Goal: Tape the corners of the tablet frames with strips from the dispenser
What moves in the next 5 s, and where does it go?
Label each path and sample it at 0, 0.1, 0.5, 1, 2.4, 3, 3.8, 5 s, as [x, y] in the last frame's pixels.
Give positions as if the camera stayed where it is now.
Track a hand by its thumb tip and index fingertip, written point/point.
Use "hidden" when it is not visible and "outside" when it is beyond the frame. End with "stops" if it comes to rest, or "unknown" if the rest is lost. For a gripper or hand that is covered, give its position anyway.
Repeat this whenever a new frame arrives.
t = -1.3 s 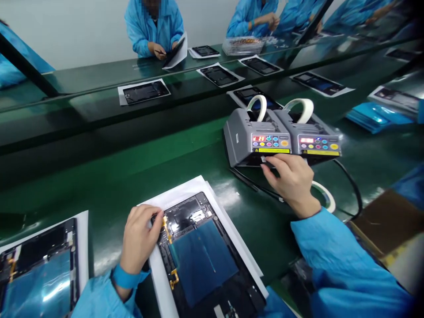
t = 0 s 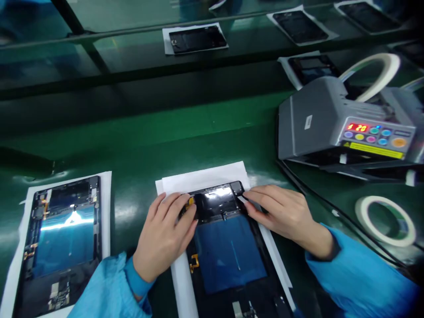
short white tape strip: [242, 200] [244, 198] [255, 195] [254, 208] [255, 212] [254, 215] [248, 196] [240, 200]
left hand: [196, 220]/[199, 209] [214, 223]/[214, 212] [245, 208]/[237, 210] [244, 205]/[240, 207] [245, 201]/[242, 203] [244, 203]/[241, 206] [241, 202]/[238, 206] [239, 204]/[236, 210]
right hand: [247, 200]/[243, 198] [249, 200]/[243, 197] [258, 196]/[249, 194] [256, 209]/[244, 196] [257, 210]/[245, 196] [258, 215]/[247, 201] [257, 196]/[250, 193] [251, 202]/[242, 200]

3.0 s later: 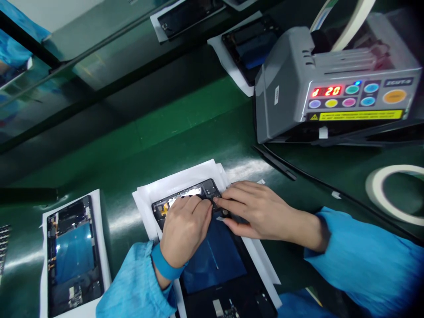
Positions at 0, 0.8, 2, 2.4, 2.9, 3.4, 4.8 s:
short white tape strip: [219, 218] [222, 197] [223, 198] [63, 241] stops
wide white tape strip: [422, 140] [422, 140] [422, 140] [422, 140] outside [271, 224] [164, 213]
left hand: [210, 207]/[211, 208] [208, 206]/[209, 208] [208, 207]/[208, 212] [205, 205]/[207, 208] [204, 203]/[206, 206] [166, 229]/[164, 219] [166, 233]/[166, 220]
right hand: [225, 217]/[215, 203] [221, 198]/[217, 194] [216, 204]/[213, 202] [240, 220]/[229, 201] outside [290, 226]/[274, 221] [165, 212]/[164, 210]

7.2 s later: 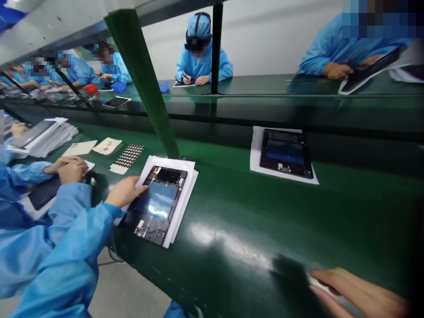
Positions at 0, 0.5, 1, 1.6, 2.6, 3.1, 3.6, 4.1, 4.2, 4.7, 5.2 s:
black tablet frame on white paper: [156, 203] [169, 187] stops
black tablet frame on white paper: [286, 153] [270, 150] [282, 173] [332, 288] [314, 283] stops
short white tape strip: outside outside outside outside outside outside [352, 238] [351, 234] [355, 235] [388, 237] [390, 236]
left hand: [152, 187]/[147, 184] [274, 272]/[265, 263] [275, 273]/[269, 267] [291, 233]/[293, 227] [283, 221]/[271, 223] [281, 221]/[270, 225] [279, 221]/[272, 226] [309, 241]/[304, 241] [332, 255]/[329, 254] [355, 244]/[339, 248] [356, 244]/[344, 247]

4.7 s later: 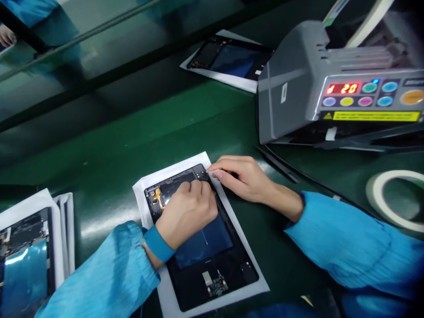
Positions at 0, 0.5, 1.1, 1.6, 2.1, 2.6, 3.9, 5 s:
short white tape strip: [213, 175] [213, 172] [213, 169] [221, 191] [226, 203] [227, 204] [226, 211] [215, 194]
left hand: [203, 193]/[203, 199] [206, 190]/[205, 196] [215, 195]/[217, 197] [215, 200]/[217, 201] [215, 200]/[218, 199] [214, 198]/[217, 201] [212, 197]/[215, 201] [206, 199]/[206, 203]
right hand: [216, 173]/[208, 176] [217, 172]/[212, 176] [215, 166]/[211, 174] [227, 190]/[219, 192] [231, 204]/[217, 197] [230, 202]/[221, 197] [227, 206]/[218, 196] [221, 194]/[216, 188]

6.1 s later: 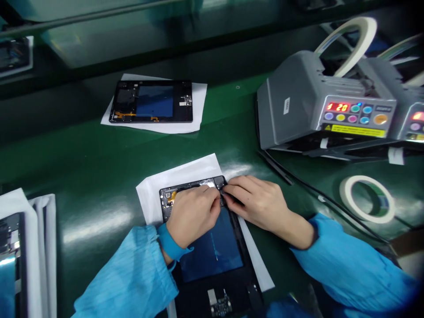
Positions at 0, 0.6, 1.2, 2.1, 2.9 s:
wide white tape strip: [396, 156] [396, 156] [396, 156] [400, 147] [194, 211]
left hand: [215, 198]/[214, 204] [217, 200]/[214, 206] [224, 193]/[217, 201] [222, 187]/[213, 200] [167, 224]/[170, 206]
right hand: [228, 192]/[225, 191] [227, 201]/[226, 200] [248, 202]/[236, 193] [401, 169]/outside [205, 213]/[197, 208]

